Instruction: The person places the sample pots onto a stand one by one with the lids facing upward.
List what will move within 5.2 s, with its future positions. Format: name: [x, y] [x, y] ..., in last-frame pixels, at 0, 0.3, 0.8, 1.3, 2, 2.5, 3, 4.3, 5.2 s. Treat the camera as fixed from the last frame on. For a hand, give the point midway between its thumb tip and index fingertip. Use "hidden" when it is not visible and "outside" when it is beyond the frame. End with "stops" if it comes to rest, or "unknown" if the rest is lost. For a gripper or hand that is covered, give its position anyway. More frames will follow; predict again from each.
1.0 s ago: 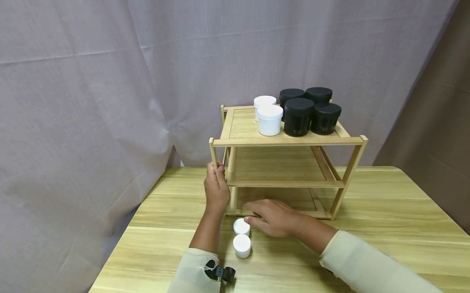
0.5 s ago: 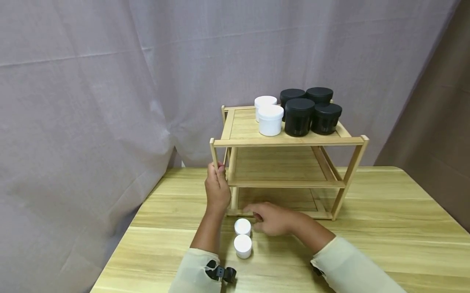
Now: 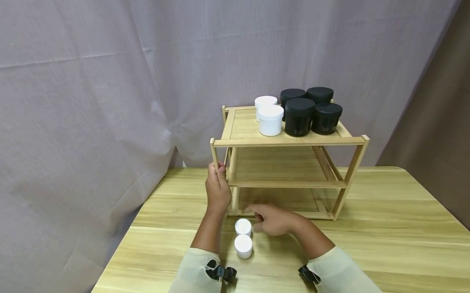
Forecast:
small white sample pot: [243, 227] [243, 227] [243, 227] [243, 227] [243, 227] [244, 226] [244, 221] [247, 219] [246, 217]
right hand: [255, 220] [253, 220] [252, 224] [252, 227] [250, 228] [252, 227] [252, 221] [255, 220] [255, 218]

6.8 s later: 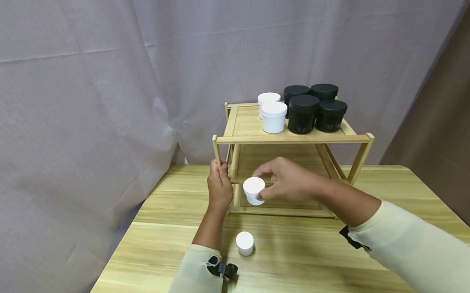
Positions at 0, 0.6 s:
small white sample pot: [254, 190] [255, 177]
right hand: [263, 192] [264, 177]

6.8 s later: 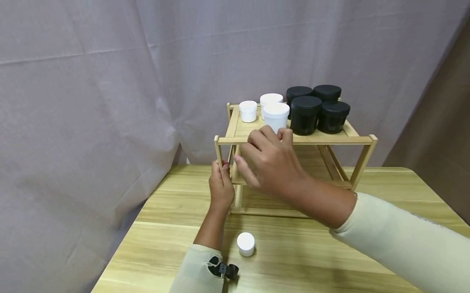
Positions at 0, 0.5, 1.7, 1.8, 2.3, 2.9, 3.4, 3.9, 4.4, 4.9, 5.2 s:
right hand: [251, 155] [259, 175] [256, 221] [255, 224] [251, 233] [253, 239] stops

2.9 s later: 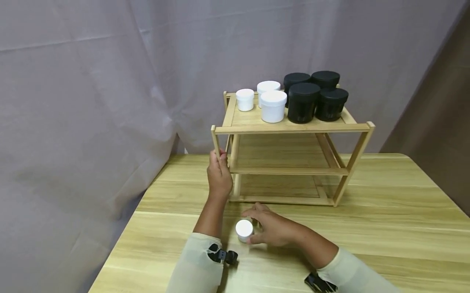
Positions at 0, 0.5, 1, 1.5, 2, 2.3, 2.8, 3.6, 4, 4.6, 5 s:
small white sample pot: [245, 230] [245, 231] [245, 231] [245, 232] [244, 234] [245, 233] [250, 227] [253, 221] [255, 216] [253, 207] [252, 199]
right hand: [251, 227] [250, 230] [250, 231] [250, 230] [250, 233] [251, 230] [256, 226] [258, 219] [261, 215] [258, 207] [258, 198]

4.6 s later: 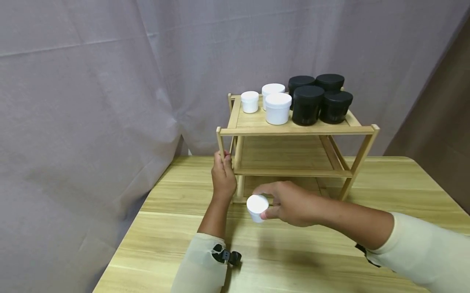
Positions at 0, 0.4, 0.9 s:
small white sample pot: [258, 208] [258, 199] [257, 173]
right hand: [262, 208] [263, 199] [262, 170]

